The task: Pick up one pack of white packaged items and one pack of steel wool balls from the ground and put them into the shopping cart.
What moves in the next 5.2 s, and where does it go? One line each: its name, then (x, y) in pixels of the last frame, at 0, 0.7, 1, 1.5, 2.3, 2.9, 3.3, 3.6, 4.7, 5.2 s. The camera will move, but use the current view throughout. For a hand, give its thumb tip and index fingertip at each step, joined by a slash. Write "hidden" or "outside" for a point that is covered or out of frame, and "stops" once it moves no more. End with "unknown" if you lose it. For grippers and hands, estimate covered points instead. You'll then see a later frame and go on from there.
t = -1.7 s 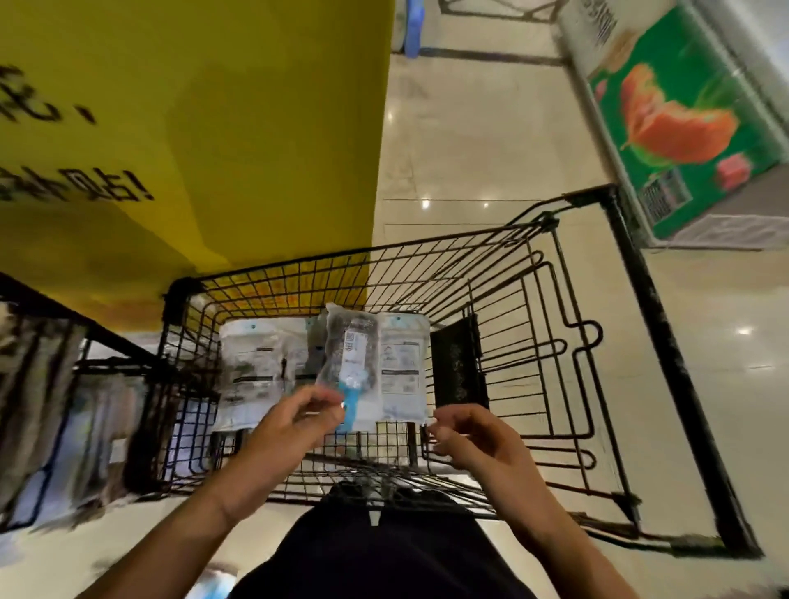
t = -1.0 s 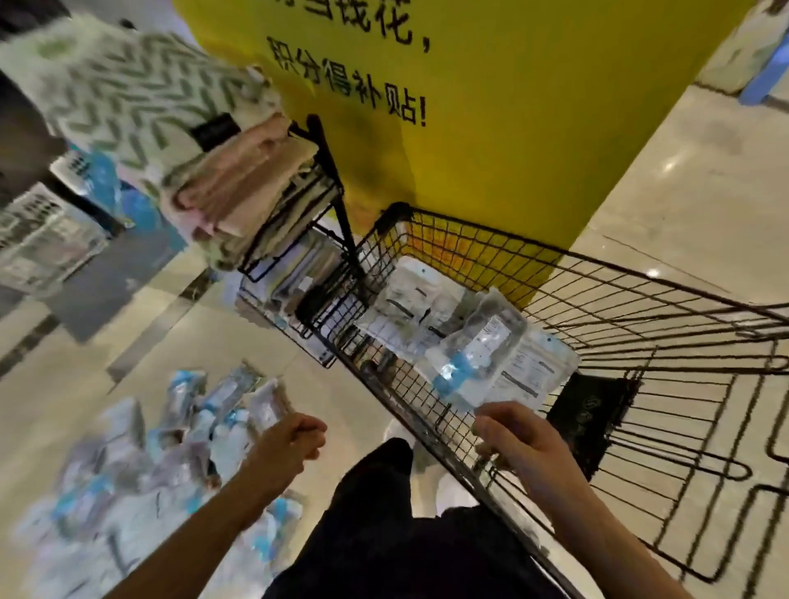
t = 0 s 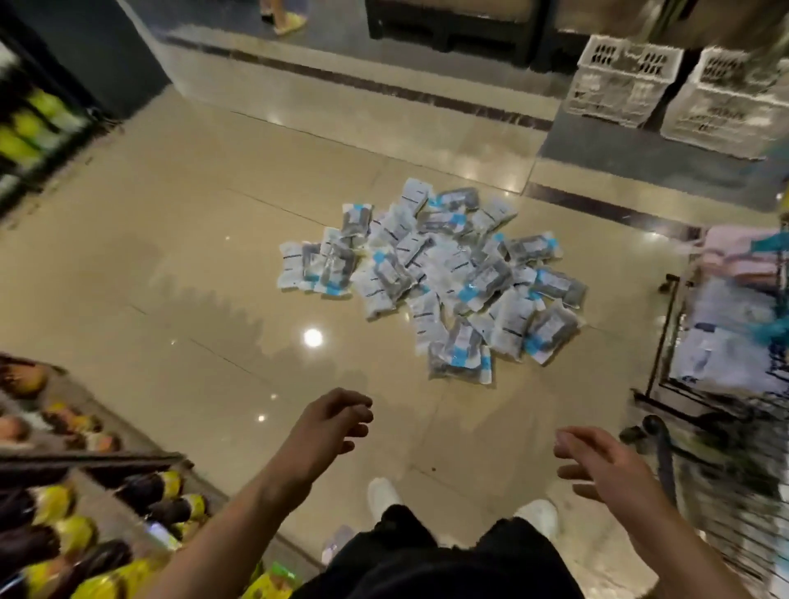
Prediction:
white pack with printed label: (291, 266) (291, 266) (291, 266) (291, 266) (291, 262) (286, 264) (262, 204) (231, 122) (305, 137) (401, 233)
pack of steel wool balls: (312, 266) (312, 266) (312, 266) (312, 266) (318, 265) (314, 270) (304, 220) (285, 147) (292, 211) (382, 341)
left hand: (362, 408)/(372, 405) (215, 312)/(222, 309) (185, 231)/(192, 232) (221, 200)/(224, 201) (289, 260)/(277, 262) (288, 262)/(288, 262) (262, 201)/(264, 198) (226, 118)/(234, 112) (287, 128)/(314, 131) (386, 226)/(417, 234)
right hand: (562, 433)/(558, 437) (323, 267)/(325, 272) (275, 202)/(279, 208) (280, 185)/(282, 188) (307, 255)/(329, 254) (304, 255)/(321, 262) (291, 201)/(311, 205) (265, 116)/(296, 129) (279, 175)/(307, 196) (370, 314)/(405, 348)

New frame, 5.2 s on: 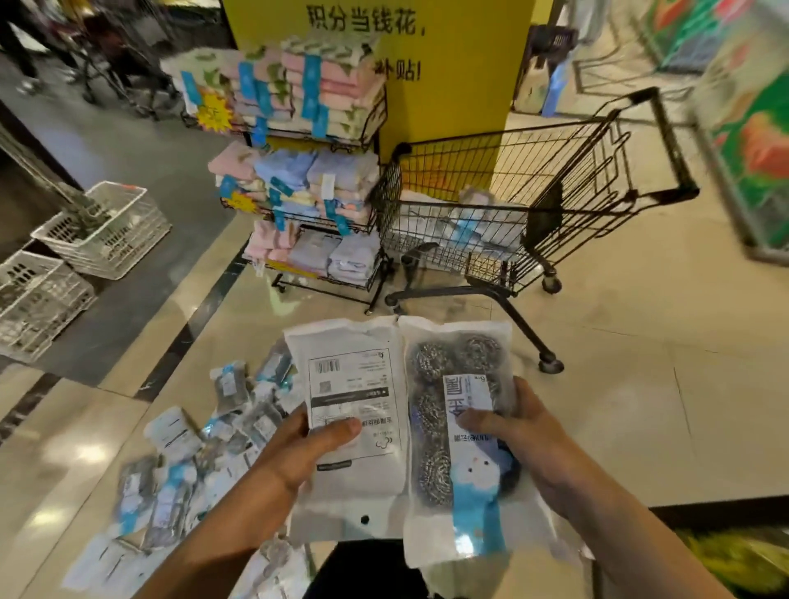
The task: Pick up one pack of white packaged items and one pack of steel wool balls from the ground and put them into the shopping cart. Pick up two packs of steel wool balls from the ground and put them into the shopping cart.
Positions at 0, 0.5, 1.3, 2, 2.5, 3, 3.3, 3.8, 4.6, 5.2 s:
white pack with printed label: (351, 422) (427, 261) (446, 151) (414, 178) (413, 196) (414, 204) stops
pack of steel wool balls: (461, 432) (502, 262) (499, 153) (446, 188) (441, 205) stops
left hand: (357, 430)/(359, 397) (427, 265)/(431, 252) (449, 151)/(448, 151) (419, 181)/(420, 177) (419, 197)/(418, 194) (418, 203)/(411, 199) (419, 204)/(410, 195) (440, 158)/(434, 162) (415, 161)/(419, 162) (425, 225)/(428, 221)
right hand: (461, 426)/(477, 391) (501, 272)/(517, 256) (500, 157)/(505, 157) (447, 189)/(451, 187) (439, 200)/(448, 203) (441, 197)/(452, 197) (448, 187)/(455, 185) (478, 153)/(475, 158) (494, 143)/(492, 146) (472, 179)/(470, 184)

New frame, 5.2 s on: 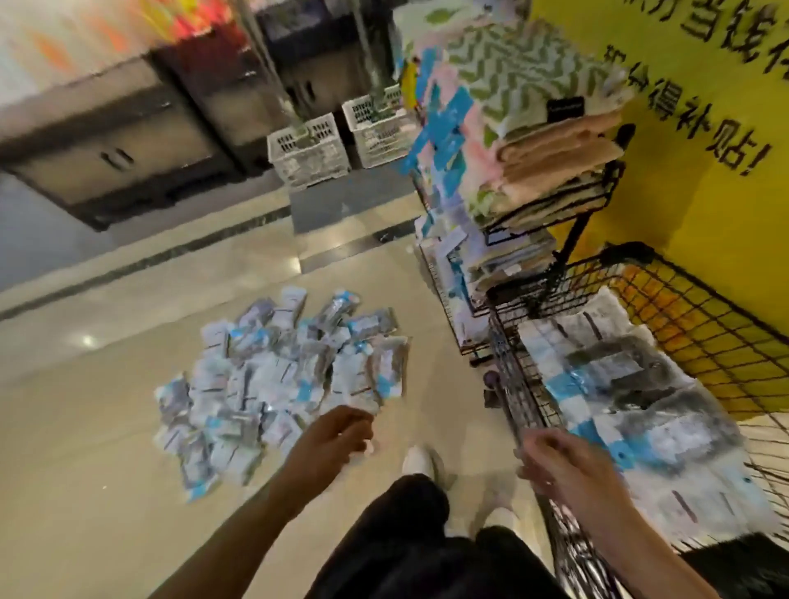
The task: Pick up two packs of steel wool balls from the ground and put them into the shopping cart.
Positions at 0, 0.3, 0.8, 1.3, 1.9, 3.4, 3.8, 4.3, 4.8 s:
pack of steel wool balls: (195, 463) (195, 463) (195, 463) (195, 463) (195, 463) (182, 465) (84, 422) outside outside
pack of steel wool balls: (234, 429) (234, 429) (234, 429) (234, 429) (234, 429) (222, 423) (139, 394) (51, 317) outside
left hand: (363, 427)/(374, 427) (252, 525)/(266, 517) outside outside outside (180, 461)/(177, 463) (77, 420)/(77, 416) outside outside
right hand: (526, 440)/(519, 440) (385, 458)/(384, 458) (133, 592)/(138, 595) (73, 531)/(85, 533) (36, 422)/(38, 427) (212, 426)/(224, 415) (115, 395)/(143, 382) (25, 333)/(40, 315) outside

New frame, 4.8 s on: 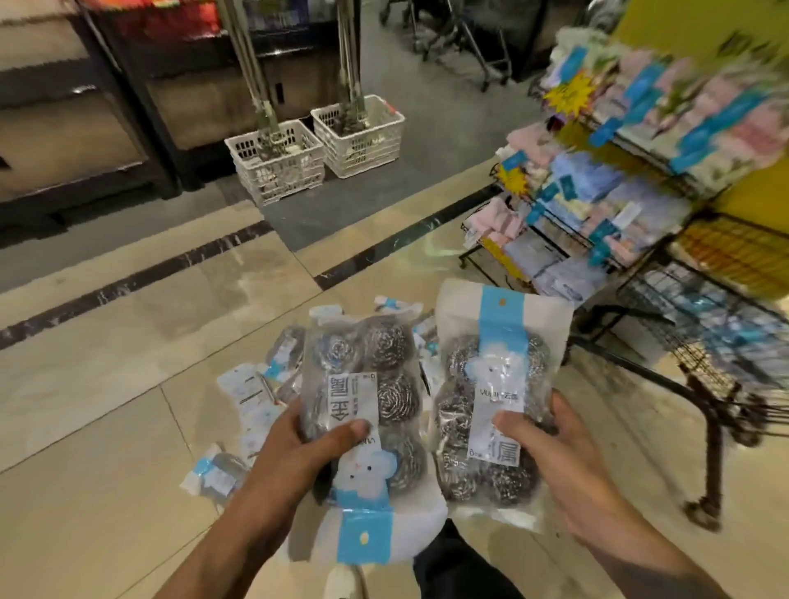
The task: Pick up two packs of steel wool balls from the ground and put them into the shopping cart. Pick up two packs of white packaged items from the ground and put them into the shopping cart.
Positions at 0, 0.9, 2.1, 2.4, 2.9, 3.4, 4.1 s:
pack of steel wool balls: (365, 430) (682, 471) outside outside (734, 324) (733, 328) (730, 329)
pack of steel wool balls: (496, 401) outside outside outside outside outside outside
left hand: (371, 430)/(355, 412) (749, 453)/(726, 440) outside outside (780, 300)/(762, 307) (785, 309)/(764, 298) outside
right hand: (492, 421)/(505, 390) outside outside outside outside outside outside

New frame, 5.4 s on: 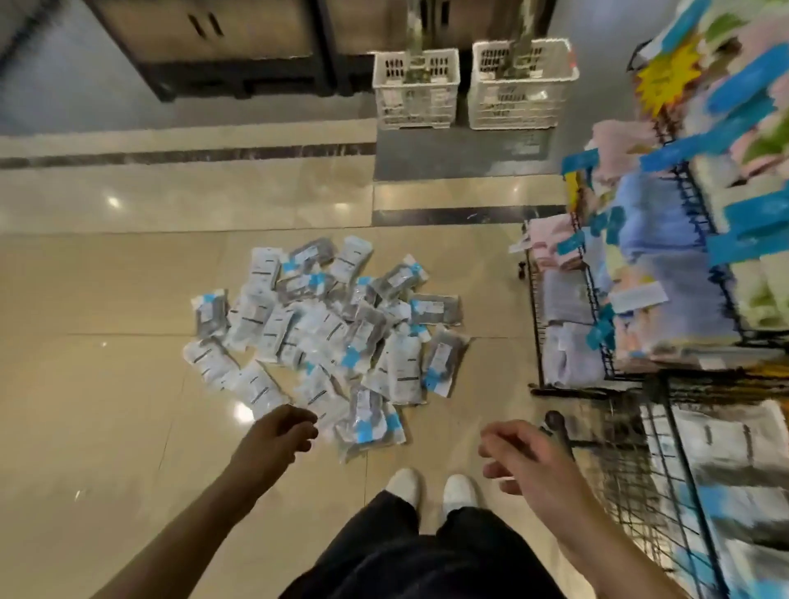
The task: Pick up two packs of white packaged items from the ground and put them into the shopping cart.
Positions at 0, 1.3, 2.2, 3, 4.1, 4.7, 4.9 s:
white pack with printed label: (212, 363) (212, 363) (212, 363) (206, 362) (34, 229) (55, 353) (59, 468)
white pack with printed label: (260, 389) (260, 389) (260, 389) (247, 397) (75, 270) outside outside
left hand: (307, 429)/(316, 425) (13, 553)/(27, 542) (97, 358)/(102, 357) (209, 364)/(203, 367) (5, 202)/(36, 205) (44, 333)/(62, 337) (33, 459)/(79, 459)
right hand: (487, 439)/(482, 442) (168, 448)/(169, 447) (182, 360)/(185, 362) (240, 397)/(254, 395) (40, 261)/(70, 258) outside outside

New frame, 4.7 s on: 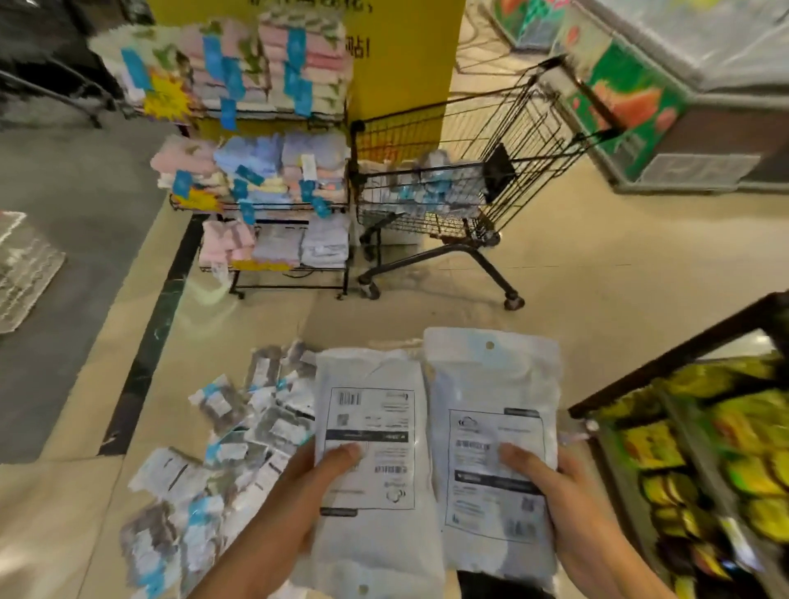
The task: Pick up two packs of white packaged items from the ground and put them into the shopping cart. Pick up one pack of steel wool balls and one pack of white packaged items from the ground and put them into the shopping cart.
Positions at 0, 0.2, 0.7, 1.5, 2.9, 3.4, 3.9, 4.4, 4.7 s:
white pack with printed label: (372, 463) (474, 399) (562, 259) (503, 133) (444, 156) (445, 158) (445, 158) (445, 158) hidden
white pack with printed label: (493, 455) (582, 412) (635, 261) (559, 132) (476, 157) (480, 160) (480, 160) (480, 160) hidden
left hand: (357, 448)/(360, 432) (467, 384)/(459, 372) (557, 238)/(545, 238) (501, 116)/(492, 124) (443, 147)/(433, 150) (464, 121)/(460, 127) (472, 157)/(473, 160) (489, 248)/(485, 247) (516, 330)/(510, 327)
right hand: (496, 454)/(494, 440) (592, 408)/(582, 400) (644, 250)/(635, 256) (564, 120)/(560, 125) (477, 153)/(486, 156) (513, 120)/(511, 121) (537, 130)/(535, 126) (507, 166)/(510, 168) (489, 221)/(492, 225)

